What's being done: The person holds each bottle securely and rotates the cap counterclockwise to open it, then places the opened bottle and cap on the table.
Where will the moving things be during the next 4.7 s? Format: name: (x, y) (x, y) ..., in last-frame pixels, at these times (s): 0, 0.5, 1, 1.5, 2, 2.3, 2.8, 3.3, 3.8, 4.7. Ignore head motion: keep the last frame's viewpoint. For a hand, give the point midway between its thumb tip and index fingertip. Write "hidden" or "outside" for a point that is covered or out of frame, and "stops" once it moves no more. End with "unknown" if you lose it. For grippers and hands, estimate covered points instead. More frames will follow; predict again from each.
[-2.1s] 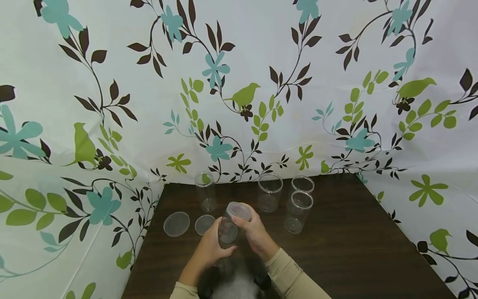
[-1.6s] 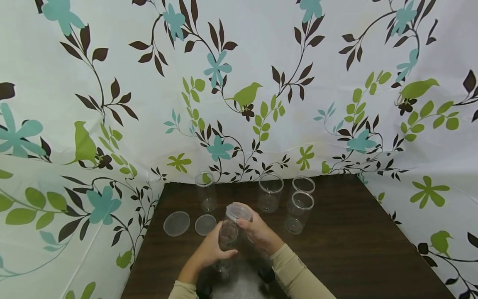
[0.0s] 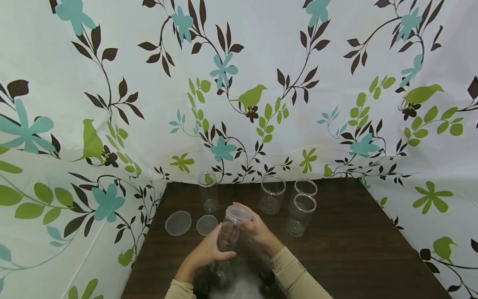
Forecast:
translucent round screw cap: (238, 214) (229, 207) (231, 209) (239, 218) (241, 215) (236, 210) (236, 210) (238, 214) (231, 208) (241, 213)
left hand: (233, 243) (227, 235) (227, 235) (233, 247) (234, 245) (230, 238) (229, 236) (232, 240) (227, 235) (234, 241)

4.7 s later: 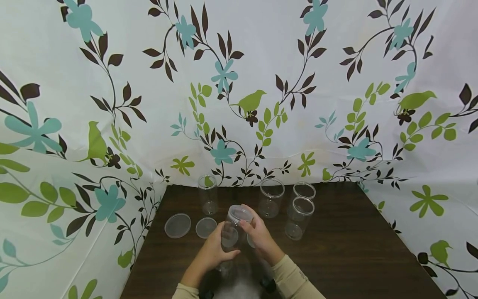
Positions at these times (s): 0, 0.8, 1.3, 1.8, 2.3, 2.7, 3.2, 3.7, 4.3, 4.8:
clear plastic jar: (231, 235) (225, 233) (227, 233) (230, 238) (226, 233) (222, 230) (227, 233) (230, 237) (223, 231) (226, 233)
translucent round screw cap: (240, 214) (231, 210) (234, 213) (240, 217) (231, 210) (227, 208) (234, 212) (237, 216) (227, 208) (230, 211)
left hand: (233, 242) (224, 237) (228, 239) (234, 245) (227, 238) (222, 234) (227, 238) (233, 244) (224, 235) (226, 238)

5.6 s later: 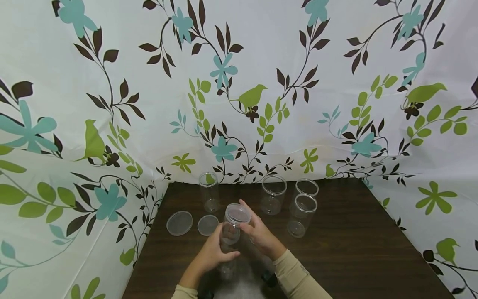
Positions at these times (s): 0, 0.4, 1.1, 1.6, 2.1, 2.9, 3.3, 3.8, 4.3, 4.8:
translucent round screw cap: (238, 213) (237, 211) (230, 209) (238, 217) (233, 213) (228, 208) (237, 216) (237, 217) (255, 205) (271, 216)
left hand: (234, 242) (233, 241) (226, 236) (233, 244) (230, 241) (224, 234) (231, 241) (232, 244) (223, 240) (216, 234)
right hand: (237, 213) (239, 212) (236, 216) (231, 219) (237, 212) (233, 217) (232, 218) (233, 217) (254, 204) (266, 219)

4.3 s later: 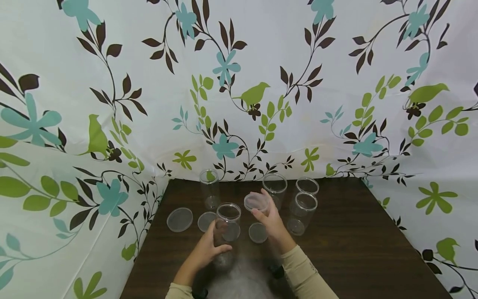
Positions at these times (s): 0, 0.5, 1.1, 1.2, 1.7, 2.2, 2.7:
clear plastic jar: (226, 231) (223, 229) (226, 217) (227, 215) (231, 204) (237, 198) (240, 197)
translucent round screw cap: (256, 203) (272, 213) (275, 245) (276, 246) stops
left hand: (225, 236) (217, 231) (220, 220) (222, 219) (226, 208) (234, 201) (238, 200)
right hand: (255, 201) (266, 216) (275, 251) (278, 253) stops

